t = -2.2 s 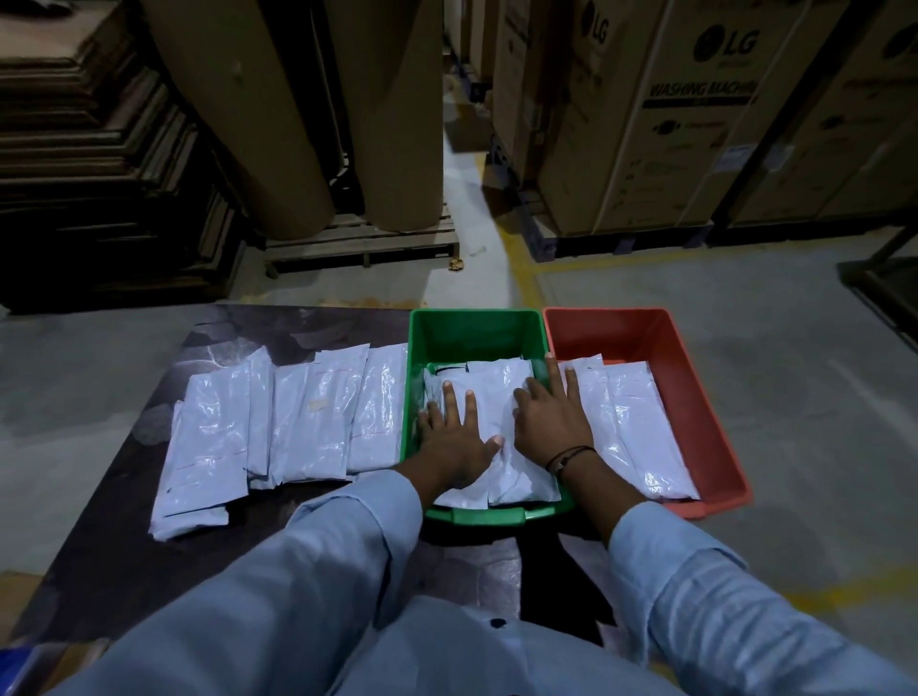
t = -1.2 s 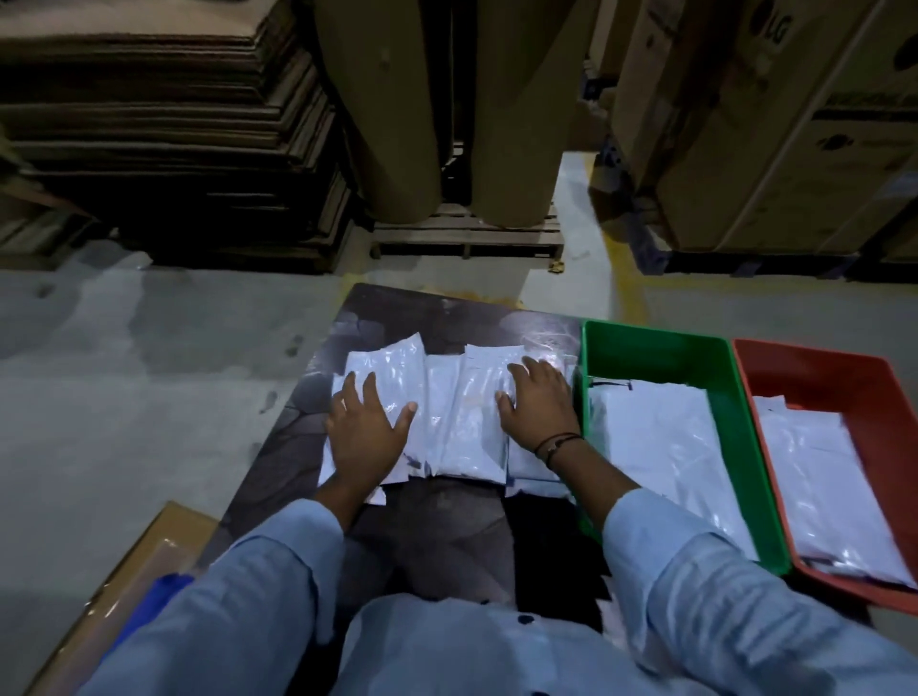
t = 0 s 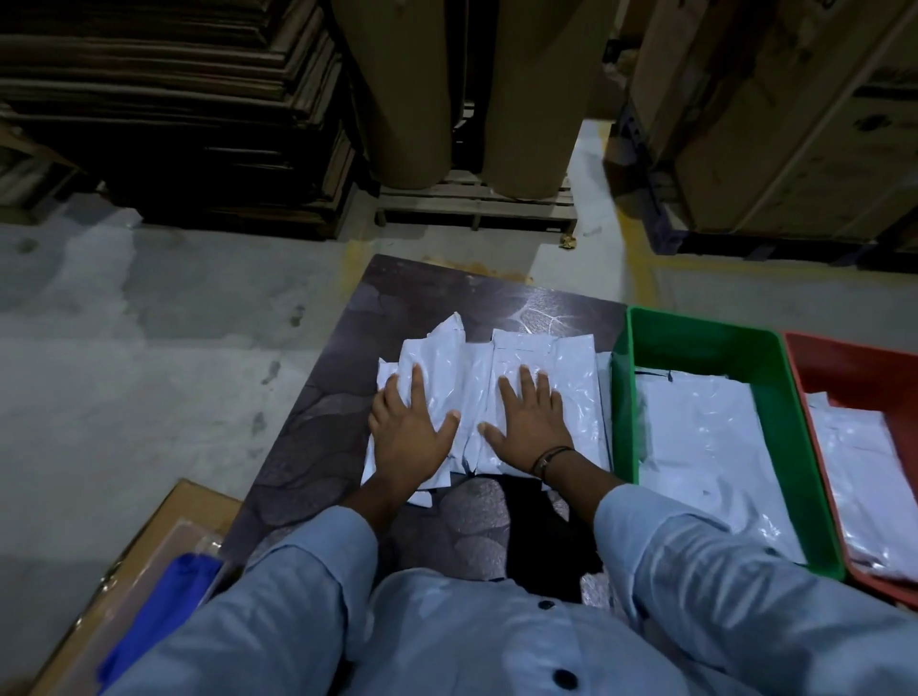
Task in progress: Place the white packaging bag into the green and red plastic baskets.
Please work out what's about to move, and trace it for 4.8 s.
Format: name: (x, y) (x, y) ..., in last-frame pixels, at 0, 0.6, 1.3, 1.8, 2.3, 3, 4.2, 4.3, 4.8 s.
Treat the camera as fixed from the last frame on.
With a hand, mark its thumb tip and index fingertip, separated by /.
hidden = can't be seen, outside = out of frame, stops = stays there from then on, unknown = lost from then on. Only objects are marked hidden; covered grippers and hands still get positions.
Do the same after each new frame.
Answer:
white packaging bag: (426, 405) (438, 390) (636, 369) (874, 447) outside (841, 466) (846, 477) stops
white packaging bag: (518, 402) (527, 396) (703, 370) (887, 439) (884, 473) (853, 472) (889, 475) stops
left hand: (455, 410)/(414, 367) (449, 391)/(422, 348) (642, 368)/(618, 316) (879, 442)/(846, 379) outside/(890, 400) (879, 521)/(848, 461) (650, 386)/(629, 357) (609, 381)/(592, 354) (422, 384)/(404, 366)
right hand: (486, 421)/(508, 376) (525, 414)/(516, 358) (721, 394)/(706, 339) outside/(915, 417) outside/(900, 487) outside/(917, 469) (708, 397)/(706, 349) (673, 391)/(671, 344) (514, 389)/(513, 348)

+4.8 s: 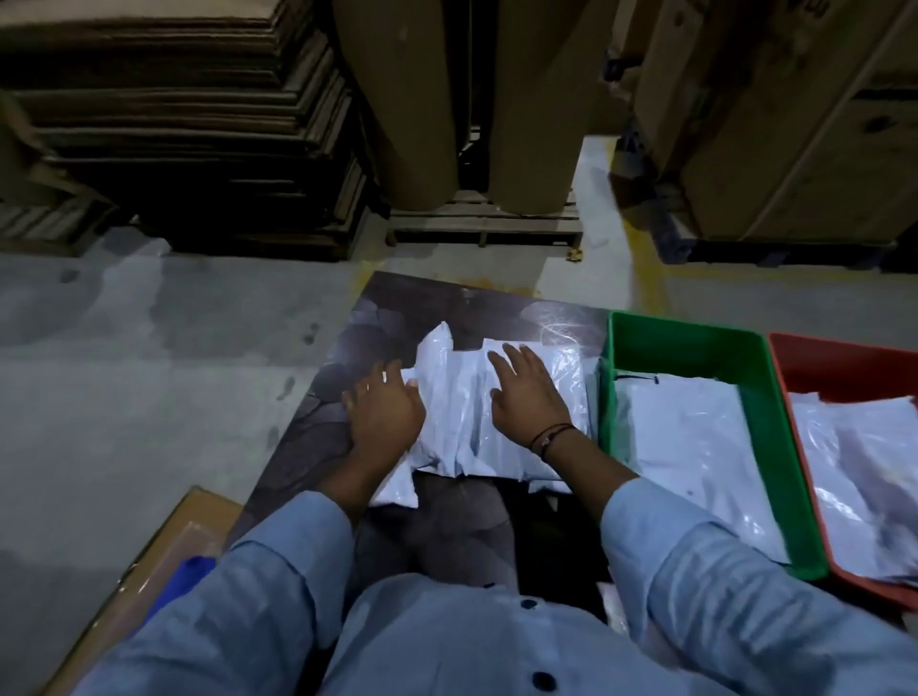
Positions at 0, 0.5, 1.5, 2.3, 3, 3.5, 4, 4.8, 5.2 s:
white packaging bag: (394, 441) (394, 441) (382, 453) (444, 385) (627, 389) (674, 451) (652, 449) (648, 438) (648, 438)
white packaging bag: (433, 395) (433, 395) (421, 412) (513, 344) (701, 368) (731, 442) (715, 446) stops
left hand: (409, 388)/(393, 372) (426, 421)/(376, 387) (406, 456)/(364, 406) (460, 381)/(418, 332) (652, 390)/(613, 328) (709, 427)/(656, 372) (677, 464)/(663, 407) (592, 389)/(583, 357) (489, 408)/(462, 377)
right hand: (497, 392)/(496, 353) (430, 422)/(448, 403) (415, 443)/(435, 415) (510, 346)/(507, 310) (696, 373)/(702, 332) (728, 423)/(733, 391) (702, 448)/(718, 416) (651, 390)/(666, 365) (543, 389)/(556, 360)

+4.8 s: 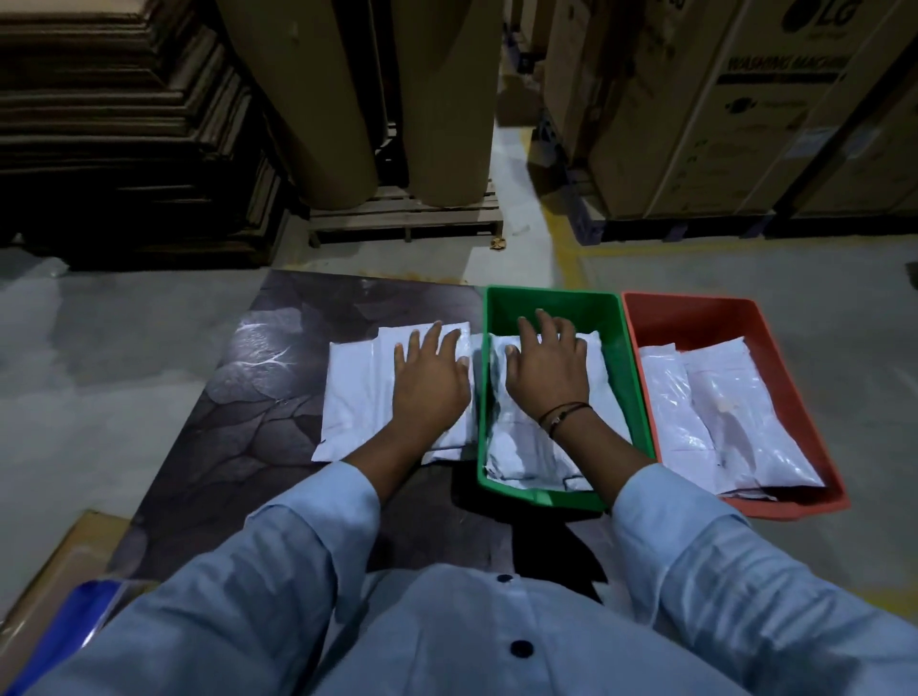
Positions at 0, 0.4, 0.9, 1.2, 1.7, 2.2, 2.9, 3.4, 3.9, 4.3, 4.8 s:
white packaging bag: (346, 400) (346, 400) (346, 400) (334, 396) (336, 401) (378, 348) (623, 355) (694, 415) (677, 415) stops
white packaging bag: (439, 385) (439, 385) (439, 385) (429, 384) (432, 391) (439, 313) (693, 340) (756, 387) (732, 400) stops
left hand: (460, 358)/(454, 330) (375, 389)/(350, 363) (375, 411)/(341, 370) (366, 411)/(341, 366) (362, 414)/(336, 371) (407, 353)/(367, 312) (650, 363)/(602, 312) (740, 394)/(685, 354) (695, 434)/(685, 389) (696, 422)/(690, 395) (597, 355)/(593, 339)
right hand: (513, 353)/(528, 329) (421, 365)/(434, 337) (399, 399)/(425, 359) (414, 401)/(424, 363) (417, 401)/(419, 362) (428, 332)/(434, 290) (671, 350)/(678, 307) (733, 395)/(739, 360) (705, 412)/(710, 375) (706, 405)/(710, 376) (620, 347)/(636, 314)

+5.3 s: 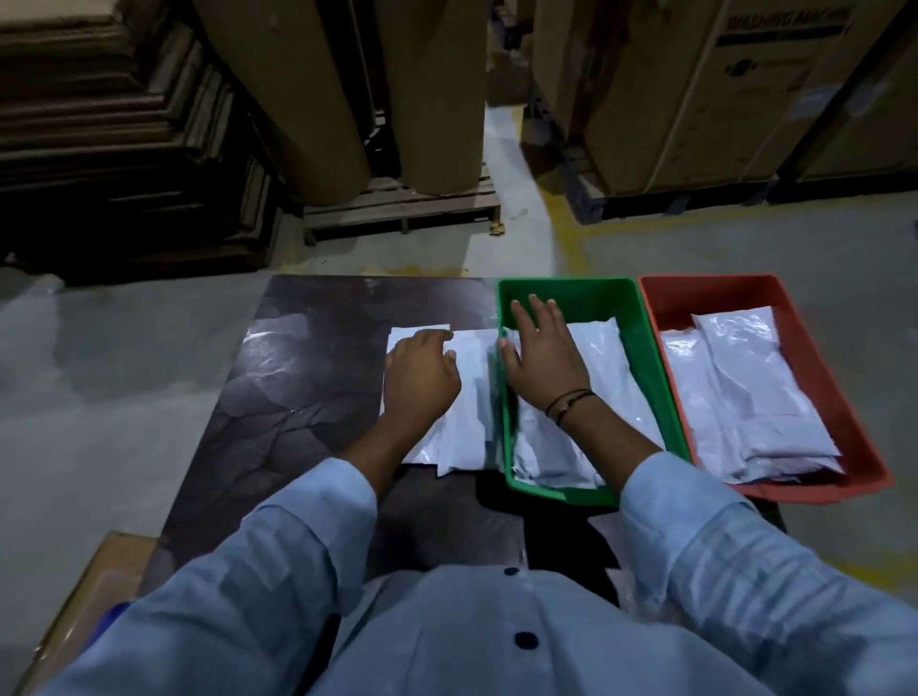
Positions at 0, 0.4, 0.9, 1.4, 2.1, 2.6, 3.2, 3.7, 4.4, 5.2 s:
white packaging bag: (413, 395) (413, 395) (387, 403) (375, 411) (416, 340) (548, 355) (546, 375) stops
white packaging bag: (470, 400) (470, 400) (447, 414) (441, 413) (478, 330) (609, 352) (614, 372) (610, 373) (617, 378) (617, 378)
left hand: (447, 353)/(448, 336) (423, 397)/(403, 363) (390, 426)/(372, 382) (387, 439)/(363, 384) (437, 359)/(399, 313) (574, 371)/(533, 324) (579, 393)/(563, 351) (578, 394)/(558, 355) (451, 366)/(447, 341) (394, 426)/(376, 384)
right hand: (507, 339)/(521, 309) (430, 365)/(441, 325) (423, 424)/(444, 376) (425, 424)/(436, 378) (469, 340)/(474, 294) (594, 364)/(600, 320) (593, 385)/(600, 345) (590, 395)/(597, 357) (506, 356)/(514, 325) (418, 422)/(445, 390)

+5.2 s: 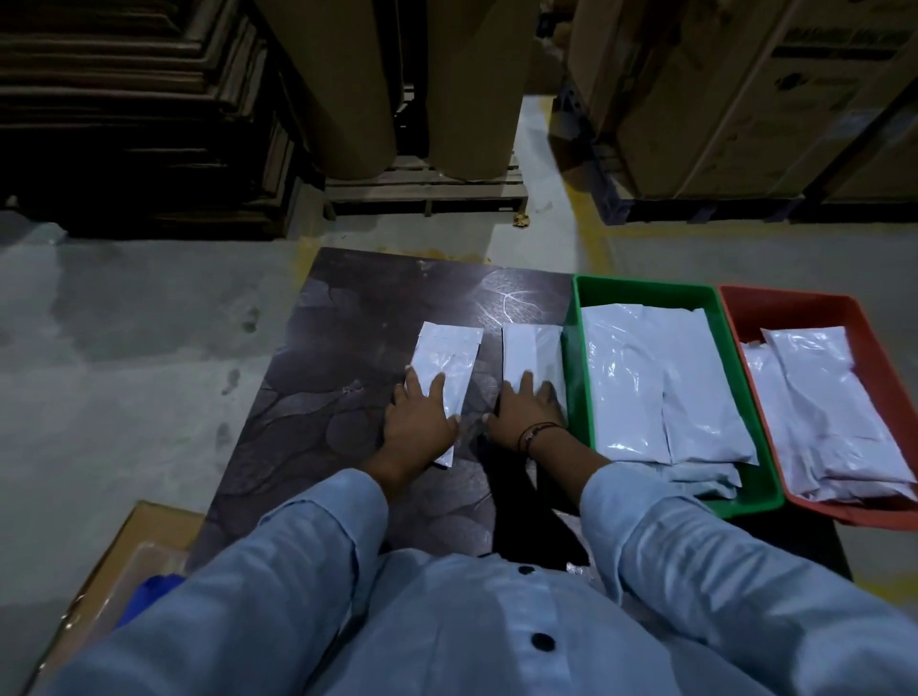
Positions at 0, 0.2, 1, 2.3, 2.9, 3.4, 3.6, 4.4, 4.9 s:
white packaging bag: (439, 390) (420, 391) (415, 391) (695, 341) (738, 396) (737, 399) (746, 400) (738, 334) (738, 334)
white packaging bag: (532, 385) (528, 386) (500, 393) (816, 351) (851, 404) (845, 407) (847, 408) (817, 349) (817, 349)
green plastic basket: (668, 392) (668, 392) (668, 392) (668, 392) (668, 392) (668, 392) (668, 392) (659, 387) (631, 323)
red plastic basket: (825, 402) (825, 402) (825, 402) (825, 402) (825, 402) (825, 402) (825, 402) (869, 414) (840, 354)
left hand: (457, 417)/(438, 372) (449, 411)/(414, 372) (425, 409)/(416, 363) (755, 363)/(734, 310) (825, 407)/(802, 361) (822, 432)/(792, 381) (831, 426)/(816, 385) (727, 474)/(691, 424) (681, 392)/(660, 351)
right hand: (484, 415)/(508, 385) (477, 416)/(498, 390) (476, 417)/(485, 367) (801, 360)/(814, 313) (835, 403)/(844, 365) (814, 412)/(824, 375) (819, 413)/(819, 378) (763, 463)/(766, 436) (732, 391)/(735, 373)

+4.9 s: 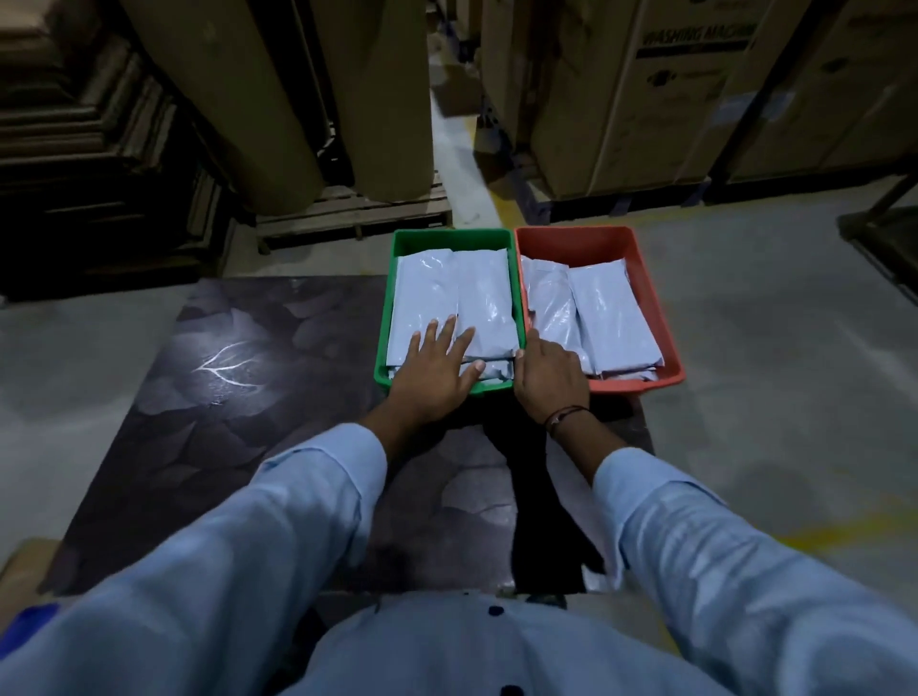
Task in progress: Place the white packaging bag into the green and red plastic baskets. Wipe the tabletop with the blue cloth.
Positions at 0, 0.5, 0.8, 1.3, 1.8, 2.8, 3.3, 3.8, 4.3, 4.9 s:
blue cloth: (26, 627) (26, 627) (26, 627) (26, 627) (26, 627) outside outside (184, 421) (224, 508) (245, 448)
left hand: (478, 362)/(467, 329) (471, 346)/(456, 315) (370, 364)/(357, 341) (58, 511)/(63, 483) outside outside outside (80, 539)/(33, 496) (113, 537)/(113, 506) (141, 495)/(129, 458)
right hand: (524, 356)/(536, 340) (518, 340)/(530, 325) (449, 346)/(464, 321) (138, 482)/(160, 448) outside outside outside (123, 382)/(140, 375) (152, 528)/(174, 489) (173, 473)/(190, 429)

